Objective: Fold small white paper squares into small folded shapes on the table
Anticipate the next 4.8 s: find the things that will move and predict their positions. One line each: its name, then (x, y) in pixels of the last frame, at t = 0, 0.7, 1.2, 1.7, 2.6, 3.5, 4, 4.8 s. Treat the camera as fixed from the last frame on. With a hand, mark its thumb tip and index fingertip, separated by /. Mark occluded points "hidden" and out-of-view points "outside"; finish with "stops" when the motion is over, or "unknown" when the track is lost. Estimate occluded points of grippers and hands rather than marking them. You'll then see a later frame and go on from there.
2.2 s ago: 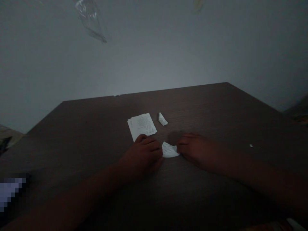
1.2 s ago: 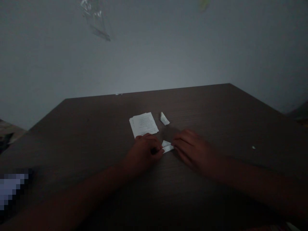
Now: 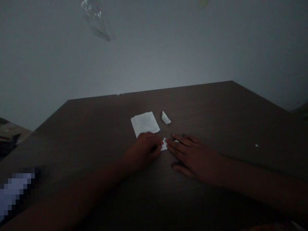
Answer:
left hand: (158, 147)/(161, 148) (159, 147)/(163, 146) (157, 149)/(162, 146) (152, 148)/(161, 143) (157, 149)/(165, 139) (157, 147)/(167, 142) stops
right hand: (172, 165)/(164, 148) (173, 162)/(165, 147) (177, 152)/(175, 146) (174, 159)/(170, 155) (175, 155)/(166, 158) (176, 145)/(174, 148) (177, 142)/(177, 146) (175, 142)/(174, 147)

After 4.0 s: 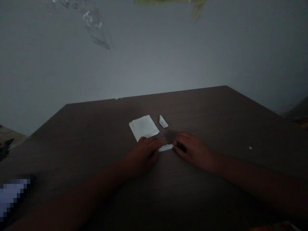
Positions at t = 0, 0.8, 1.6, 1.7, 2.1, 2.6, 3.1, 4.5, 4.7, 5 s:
small folded white paper: (166, 148) (166, 146) (165, 146) (165, 146) (165, 147) (166, 144) (166, 141) stops
left hand: (155, 151)/(166, 147) (156, 150)/(166, 145) (156, 150)/(157, 150) (157, 150)/(158, 151) (157, 149)/(160, 151) (159, 148)/(159, 149) (159, 145)/(155, 148) (156, 143)/(154, 143) (156, 142)/(155, 143) (159, 143)/(155, 144)
right hand: (174, 146)/(175, 150) (173, 146)/(172, 151) (178, 147)/(179, 152) (177, 146)/(178, 153) (173, 148)/(171, 151) (173, 145)/(174, 149) (172, 144)/(177, 143) (173, 139)/(172, 140) (174, 141)/(174, 140) (172, 146)/(174, 142)

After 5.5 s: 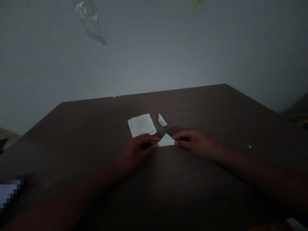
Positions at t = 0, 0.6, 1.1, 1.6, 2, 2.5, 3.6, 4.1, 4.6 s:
small folded white paper: (167, 141) (166, 143) (166, 144) (167, 144) (168, 149) (168, 147) (173, 147) stops
left hand: (157, 146)/(160, 145) (158, 147)/(161, 151) (157, 147)/(159, 152) (161, 153)/(167, 138) (165, 157)/(169, 146) (167, 155)/(168, 145) (167, 156)/(171, 144) (169, 152)/(169, 141) (169, 154)/(172, 143)
right hand: (173, 144)/(169, 144) (175, 144)/(172, 148) (174, 144)/(173, 147) (173, 146)/(178, 146) (168, 147)/(175, 149) (165, 153)/(171, 148) (169, 149)/(170, 147) (168, 147)/(167, 143) (168, 147)/(167, 141)

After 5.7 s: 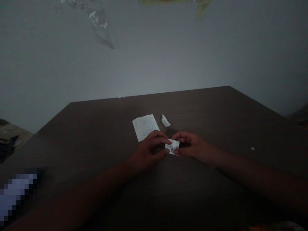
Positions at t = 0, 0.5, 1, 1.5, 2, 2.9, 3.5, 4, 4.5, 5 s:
small folded white paper: (172, 146) (170, 147) (170, 149) (169, 149) (169, 149) (170, 149) (169, 153) stops
left hand: (168, 151)/(170, 146) (165, 145)/(164, 146) (162, 154)/(167, 154) (159, 159)/(167, 156) (163, 150)/(168, 152) (161, 155)/(169, 149) (161, 160)/(168, 154) (162, 154)/(166, 156) (161, 149)/(162, 150) (163, 147)/(160, 152)
right hand: (170, 155)/(172, 143) (171, 150)/(174, 141) (173, 147)/(171, 151) (176, 157)/(171, 158) (174, 159)/(171, 157) (170, 170)/(168, 172) (173, 158)/(167, 156) (174, 155)/(173, 159) (171, 149)/(174, 154) (171, 148)/(174, 152)

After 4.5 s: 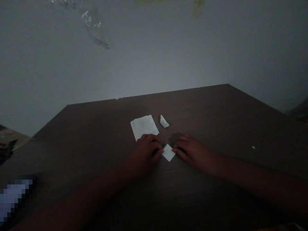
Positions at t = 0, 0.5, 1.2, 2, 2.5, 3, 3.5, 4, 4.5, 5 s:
left hand: (160, 151)/(161, 152) (162, 149)/(160, 154) (161, 150)/(160, 152) (157, 164)/(170, 157) (156, 165)/(168, 161) (161, 159)/(169, 154) (161, 151)/(163, 153) (165, 149)/(164, 153) (166, 152)/(164, 154) (166, 152)/(166, 149)
right hand: (171, 151)/(173, 156) (170, 149)/(174, 154) (172, 149)/(175, 153) (173, 151)/(171, 154) (184, 155)/(182, 159) unknown

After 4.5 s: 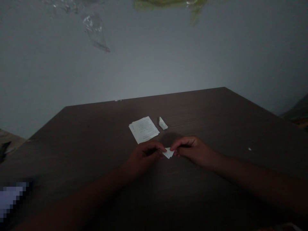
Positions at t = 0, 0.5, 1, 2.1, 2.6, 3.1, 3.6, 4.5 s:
small folded white paper: (168, 153) (167, 152) (167, 153) (167, 159) (168, 153) (167, 153) (166, 156) (167, 153)
right hand: (171, 153)/(169, 153) (168, 153)/(167, 153) (166, 154)/(167, 156) (165, 155)/(168, 156) (168, 151)/(169, 153) (167, 155)/(171, 155) (166, 154)/(169, 154) (170, 153)/(169, 154)

